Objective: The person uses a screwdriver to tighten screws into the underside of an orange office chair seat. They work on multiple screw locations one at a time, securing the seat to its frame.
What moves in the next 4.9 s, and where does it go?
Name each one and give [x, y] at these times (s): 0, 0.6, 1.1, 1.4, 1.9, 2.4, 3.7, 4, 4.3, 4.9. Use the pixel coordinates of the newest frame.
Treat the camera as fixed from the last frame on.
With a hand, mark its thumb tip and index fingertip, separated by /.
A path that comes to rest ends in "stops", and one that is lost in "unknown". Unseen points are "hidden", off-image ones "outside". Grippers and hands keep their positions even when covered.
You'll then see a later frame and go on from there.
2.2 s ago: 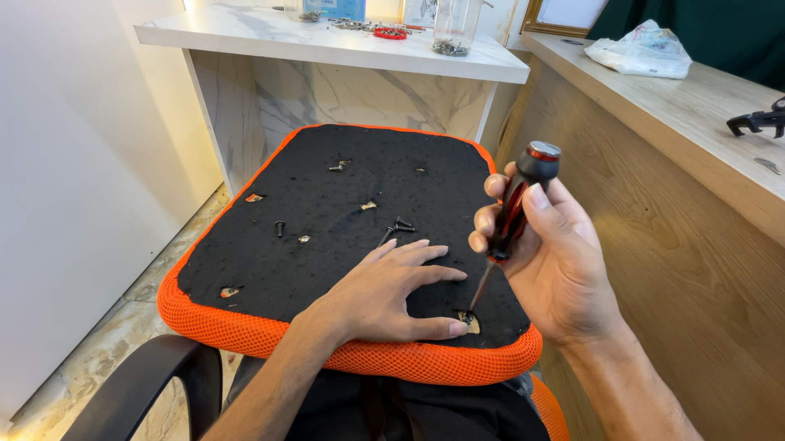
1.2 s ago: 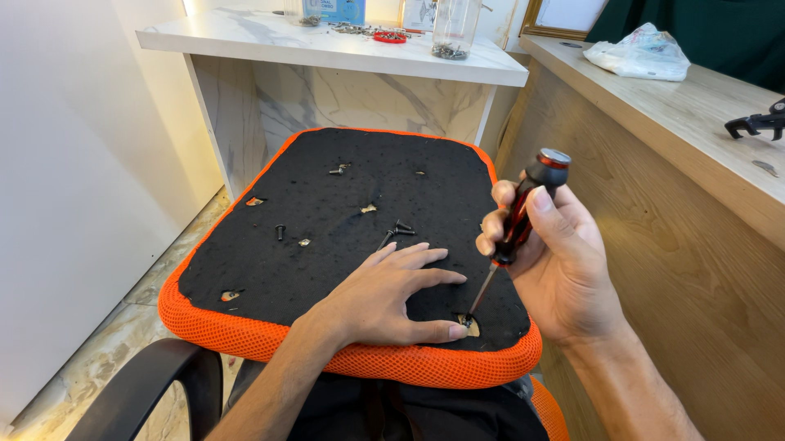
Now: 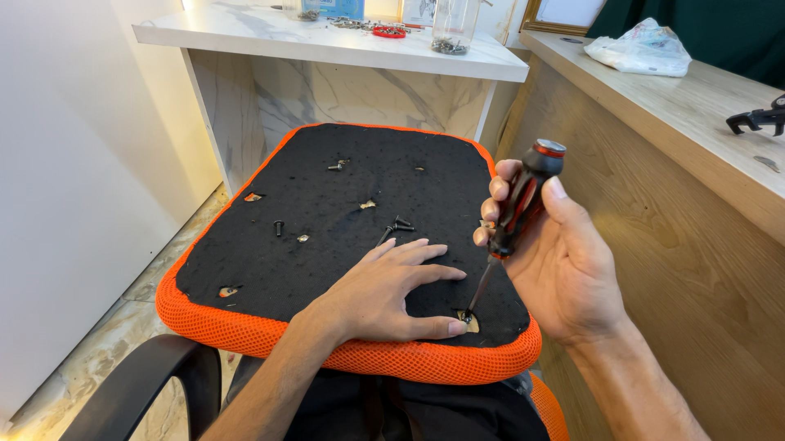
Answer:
black and red screwdriver: [512, 222] [511, 227] [510, 223] [515, 222] [509, 224] [511, 225] [517, 227] [546, 234] [585, 244] [718, 297]
orange chair seat with black underside: [348, 238] [349, 238] [349, 238] [349, 238] [347, 238] [348, 238] [353, 239] [373, 239] [409, 241] [496, 247]
small black screw: [467, 316] [467, 316] [467, 316] [467, 316] [467, 318] [467, 318] [471, 321] [489, 328] [519, 336] [612, 367]
left hand: [456, 336]/[457, 279] [456, 337]/[458, 279] [456, 337]/[458, 279] [456, 335]/[457, 279] [457, 328]/[456, 279] [456, 328]/[457, 280] [461, 328]/[463, 281] [474, 335]/[479, 287] [501, 341]/[510, 294] [587, 371]/[597, 326]
right hand: [557, 188]/[512, 176] [543, 196]/[510, 181] [536, 194]/[515, 175] [569, 182]/[513, 174] [557, 186]/[510, 175] [549, 192]/[517, 177] [554, 188]/[524, 178] [601, 194]/[545, 177] [675, 193]/[579, 181] outside/[742, 248]

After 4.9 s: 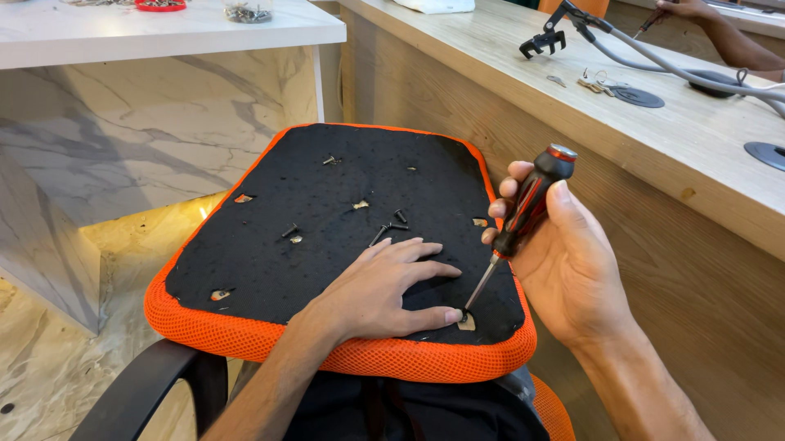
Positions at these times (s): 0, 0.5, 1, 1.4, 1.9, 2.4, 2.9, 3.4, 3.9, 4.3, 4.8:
black and red screwdriver: [516, 225] [539, 234] [529, 235] [521, 230] [527, 234] [533, 235] stops
orange chair seat with black underside: [346, 239] [371, 236] [378, 238] stops
small black screw: [464, 315] [483, 314] stops
left hand: [452, 323]/[453, 277] [472, 321]/[473, 278] [473, 341]/[478, 283] [474, 339]/[480, 284] [473, 335]/[478, 285] [470, 331]/[475, 285] [462, 334]/[476, 286] [465, 328]/[475, 286] stops
right hand: [566, 189]/[521, 179] [577, 202]/[546, 186] [556, 185]/[526, 182] [540, 186]/[518, 178] [563, 182]/[514, 176] [590, 186]/[521, 174] [585, 193]/[522, 178] [586, 193]/[523, 178] [576, 196]/[515, 179] [595, 194]/[526, 175] [595, 192]/[519, 177]

